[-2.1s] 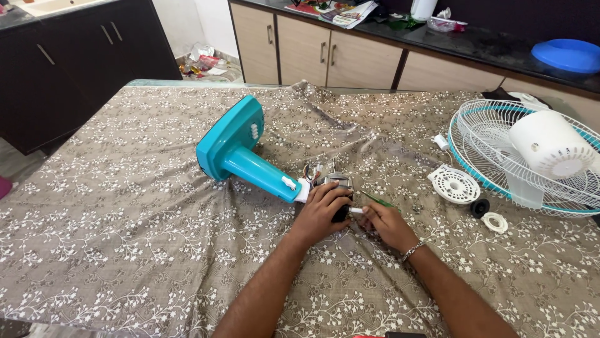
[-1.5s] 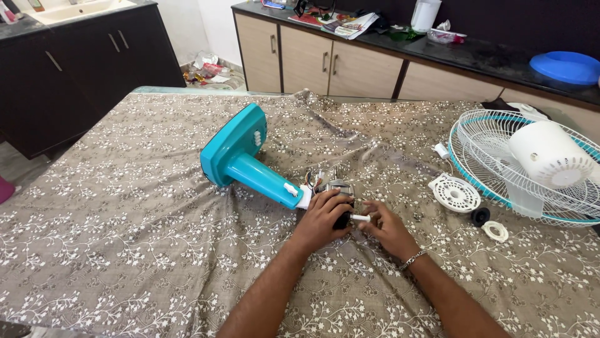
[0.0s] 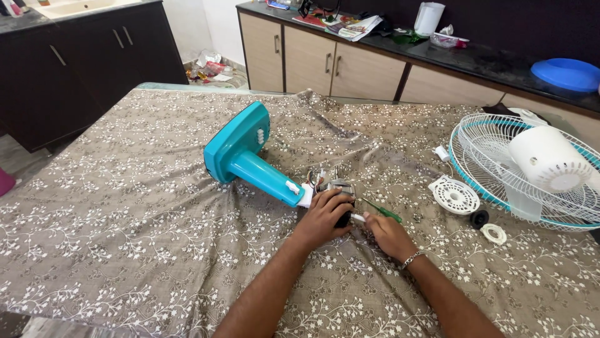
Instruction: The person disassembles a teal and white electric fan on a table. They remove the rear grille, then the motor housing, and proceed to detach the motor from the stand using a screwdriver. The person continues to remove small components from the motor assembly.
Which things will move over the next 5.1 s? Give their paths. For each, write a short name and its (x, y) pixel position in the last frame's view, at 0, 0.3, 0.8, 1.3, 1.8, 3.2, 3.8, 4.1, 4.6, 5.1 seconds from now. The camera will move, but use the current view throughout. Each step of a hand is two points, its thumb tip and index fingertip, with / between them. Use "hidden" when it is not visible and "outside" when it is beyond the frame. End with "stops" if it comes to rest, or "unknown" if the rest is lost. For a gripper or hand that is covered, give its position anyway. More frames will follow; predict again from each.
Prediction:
small white oscillation knob: (359, 218) (376, 212) (437, 222) (428, 225) stops
white motor housing cover: (549, 160) (549, 160) (549, 160) (549, 160) (553, 151) (576, 150) stops
round black cap nut: (479, 219) (479, 219) (479, 219) (479, 219) (479, 219) hidden (467, 216) (469, 217) (467, 216) (465, 215)
left hand: (350, 230)/(351, 208) (351, 230)/(351, 209) (352, 231)/(352, 208) (353, 231)/(353, 208) (352, 230)/(352, 208) (353, 231)/(354, 208) (353, 232)/(353, 209) (353, 231)/(353, 209) (342, 214)/(336, 209) (334, 212)/(328, 211)
right hand: (368, 216)/(369, 231) (383, 209)/(384, 228) (439, 218)/(452, 217) (473, 212)/(470, 209) (520, 162)/(526, 160) (472, 171)/(477, 163) (454, 219)/(462, 205) (498, 205)/(490, 199) (441, 214)/(439, 208) (453, 208)/(467, 200)

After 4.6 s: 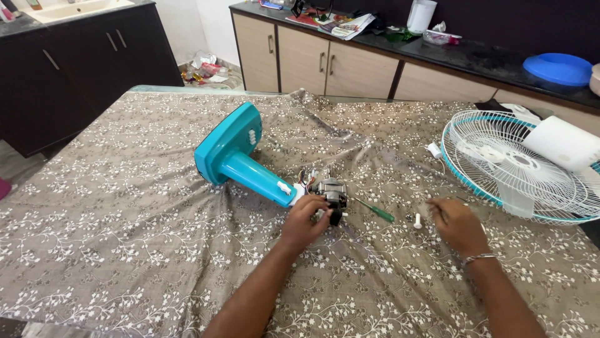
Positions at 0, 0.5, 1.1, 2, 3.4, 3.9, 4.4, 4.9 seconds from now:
teal fan stand with attached motor: (258, 178) (259, 177) (257, 177) (259, 181) (256, 177) (257, 179) (258, 172) (252, 165)
green-handled screwdriver: (376, 210) (376, 210) (376, 210) (376, 210) (379, 201) (368, 210) (368, 209) (360, 211)
round black cap nut: (458, 210) (456, 209) (447, 215) stops
left hand: (332, 212)/(326, 208) (324, 210)/(318, 209) (320, 208)/(314, 208) (322, 232)/(320, 210) (338, 236)/(343, 210) (330, 223)/(337, 206) (330, 219)/(337, 207) (321, 205)/(315, 199)
right hand: (432, 209)/(429, 203) (444, 203)/(459, 195) (432, 217)/(431, 206) (345, 216)/(344, 218) (376, 200)/(372, 200) (368, 207)/(364, 209) (371, 206)/(367, 206) (363, 212)/(363, 206)

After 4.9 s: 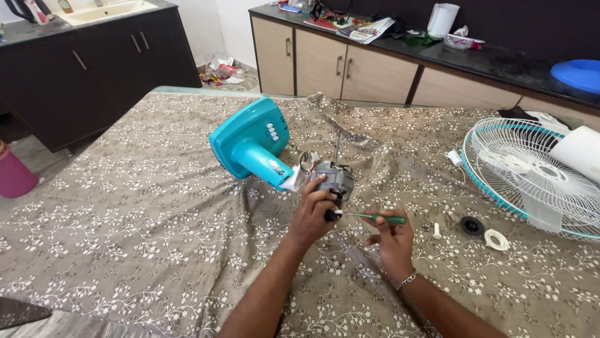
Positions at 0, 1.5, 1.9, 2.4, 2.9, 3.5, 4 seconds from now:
teal fan stand with attached motor: (270, 167) (265, 163) (257, 162) (258, 165) (258, 162) (263, 164) (264, 163)
green-handled screwdriver: (380, 218) (358, 220) (339, 220) (343, 217) (345, 217) (349, 226) (350, 236)
left hand: (338, 209)/(332, 204) (331, 204)/(316, 201) (324, 201)/(303, 201) (328, 202)/(306, 201) (329, 201)/(305, 198) (332, 201)/(309, 201) (334, 204)/(313, 202)
right hand: (381, 218)/(382, 213) (365, 226)/(368, 212) (344, 231)/(351, 213) (347, 222)/(360, 204) (352, 222)/(360, 210) (346, 230)/(354, 219) (342, 246)/(343, 231)

